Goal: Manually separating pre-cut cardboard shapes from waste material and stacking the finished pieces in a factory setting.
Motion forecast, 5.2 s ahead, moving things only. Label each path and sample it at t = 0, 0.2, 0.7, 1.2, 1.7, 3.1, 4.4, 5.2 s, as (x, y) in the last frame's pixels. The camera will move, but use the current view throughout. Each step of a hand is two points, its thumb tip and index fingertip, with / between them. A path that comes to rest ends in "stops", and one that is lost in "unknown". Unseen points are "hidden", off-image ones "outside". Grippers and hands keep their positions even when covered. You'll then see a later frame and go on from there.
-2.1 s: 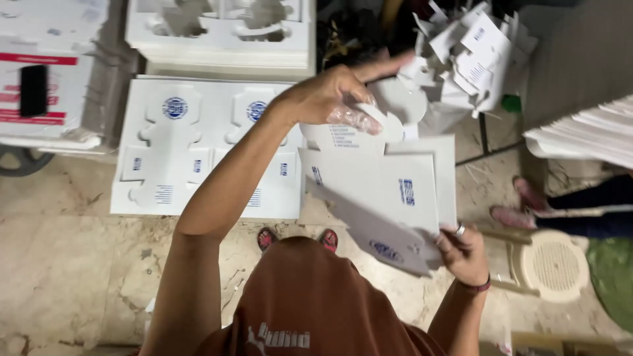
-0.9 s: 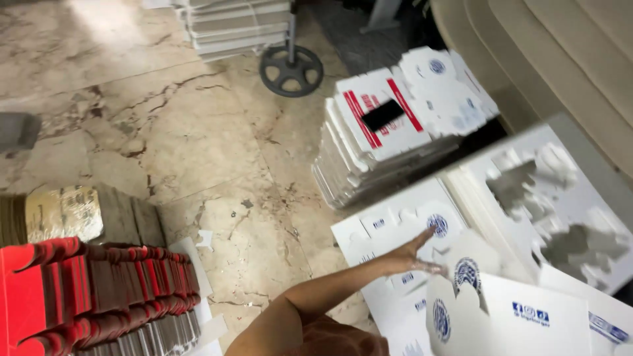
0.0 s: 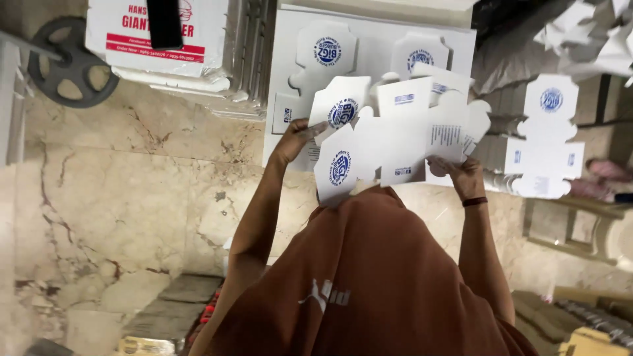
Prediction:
bunch of white burger box blanks with blue logo: (398, 136) (392, 157) (388, 133) (399, 132) (434, 128) (528, 123) (562, 132) (562, 132)
white die-cut cardboard sheet frames: (371, 69) (371, 69) (371, 69) (371, 69) (371, 69) (371, 69) (368, 108) (369, 104)
left hand: (325, 132)/(327, 123) (311, 142)/(314, 141) (317, 138)/(313, 125) (322, 118)/(308, 81) (345, 104)/(338, 77) (513, 58)/(533, 52) (268, 160)/(261, 150) (450, 150)/(425, 105)
right hand: (431, 159)/(436, 154) (429, 179)/(435, 172) (446, 168)/(448, 163) (432, 164)/(449, 147) (468, 167)/(464, 169) (534, 172)/(532, 170) (467, 168)/(451, 166) (444, 167)/(442, 175)

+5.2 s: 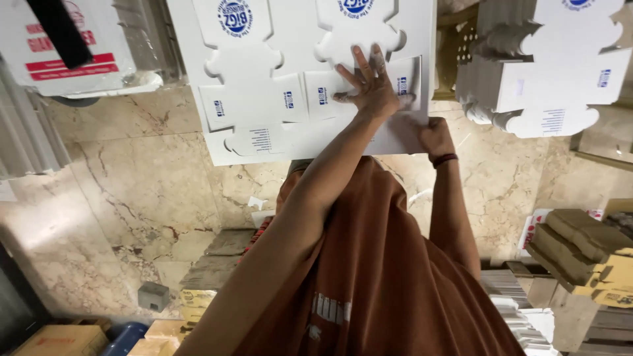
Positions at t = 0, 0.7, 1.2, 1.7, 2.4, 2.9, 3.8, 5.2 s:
bunch of white burger box blanks with blue logo: (361, 69) (361, 69) (361, 69) (361, 69) (361, 69) (361, 69) (361, 69) (319, 52)
left hand: (413, 99)/(372, 48) (390, 111)/(381, 70) (404, 122)/(385, 70) (385, 122)/(380, 65) (333, 117)/(369, 90) (323, 117)/(361, 92) (345, 115)/(359, 105) (310, 90)/(319, 70)
right hand: (408, 120)/(409, 129) (404, 129)/(410, 145) (412, 124)/(407, 128) (411, 118)/(421, 135) (357, 132)/(352, 156) (345, 132)/(343, 132) (386, 145)/(370, 157) (377, 128)/(399, 123)

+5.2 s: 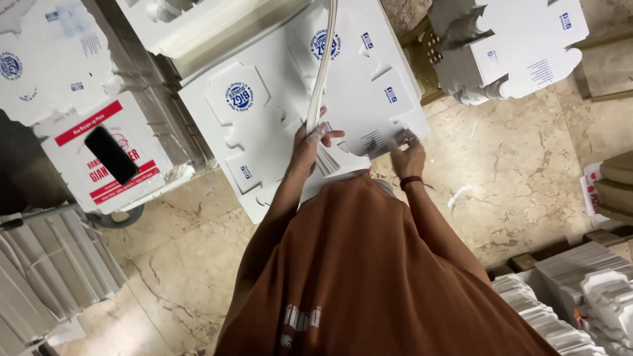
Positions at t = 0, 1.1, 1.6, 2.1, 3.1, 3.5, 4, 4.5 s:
bunch of white burger box blanks with blue logo: (318, 94) (536, 92) outside (489, 57) stops
white die-cut cardboard sheet frames: (302, 114) (302, 114) (302, 114) (302, 114) (302, 114) (312, 108) (317, 106) (308, 109)
left hand: (321, 128)/(323, 110) (393, 88)/(393, 92) (346, 154)/(338, 134) (199, 186)/(173, 181) (133, 160)/(101, 159) (268, 207)/(252, 196) (250, 187)/(230, 184) (311, 144)/(267, 120)
right hand: (390, 139)/(407, 129) (578, 115)/(599, 114) (592, 72)/(600, 40) (492, 59)/(499, 15) (383, 175)/(387, 179) (349, 174)/(345, 173) (333, 161)/(334, 155) (324, 167)/(326, 163)

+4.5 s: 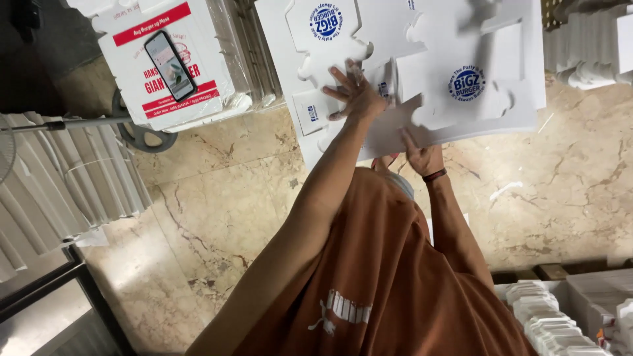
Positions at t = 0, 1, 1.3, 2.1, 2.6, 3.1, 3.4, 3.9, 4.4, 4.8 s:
white die-cut cardboard sheet frames: (401, 57) (411, 86) (410, 90) (402, 103) (403, 99) (390, 75) (395, 72) (413, 65) (410, 58) (399, 53)
left hand: (393, 100)/(349, 63) (402, 142)/(371, 95) (351, 141)/(374, 97) (325, 135)/(363, 114) (336, 143)/(366, 111) (342, 170)/(352, 137) (348, 183)/(357, 152) (351, 174)/(357, 161) (360, 179)/(353, 157) (298, 99)/(275, 99)
right hand: (405, 128)/(405, 124) (425, 141)/(424, 139) (412, 146)/(401, 149) (339, 150)/(340, 148) (341, 160)/(335, 153) (337, 158)/(341, 170) (453, 157)/(481, 140) (496, 123)/(499, 124) (499, 135)/(506, 127) (533, 20)/(549, 15)

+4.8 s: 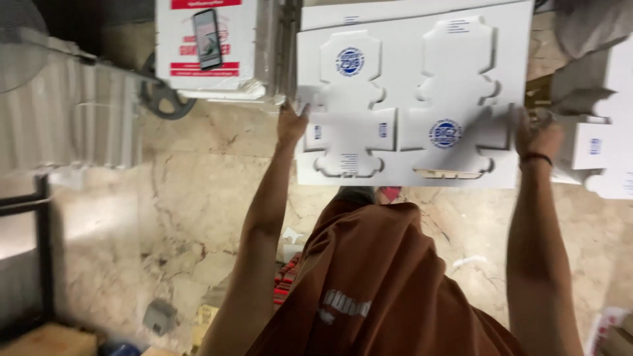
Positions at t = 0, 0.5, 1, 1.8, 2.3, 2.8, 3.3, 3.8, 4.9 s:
white die-cut cardboard sheet frames: (405, 99) (404, 112) (428, 107) (427, 102) (424, 104) (430, 82) (405, 109) outside outside
left hand: (308, 105)/(288, 98) (316, 96)/(298, 94) (318, 101)/(298, 87) (312, 98)/(294, 79) (310, 96)/(298, 86) (302, 61)/(287, 42) (310, 87)/(302, 83) outside outside
right hand: (518, 108)/(533, 110) (488, 81)/(520, 89) (479, 71)/(532, 74) (493, 85)/(532, 74) (493, 84)/(536, 75) (554, 63)/(587, 43) (516, 80)/(525, 79) outside outside

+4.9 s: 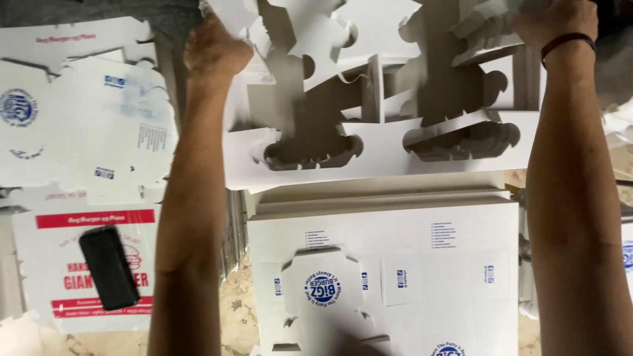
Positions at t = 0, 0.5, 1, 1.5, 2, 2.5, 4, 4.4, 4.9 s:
bunch of white burger box blanks with blue logo: (326, 311) (326, 311) (326, 311) (326, 311) (319, 330) outside (601, 288) (599, 284) (608, 284)
white die-cut cardboard sheet frames: (381, 64) (375, 67) (406, 147) stops
left hand: (244, 48)/(199, 4) (241, 39)/(263, 21) (237, 81)/(239, 32) (320, 260)/(312, 231) (306, 269)/(306, 244) outside outside outside/(476, 334) (584, 311)/(552, 289)

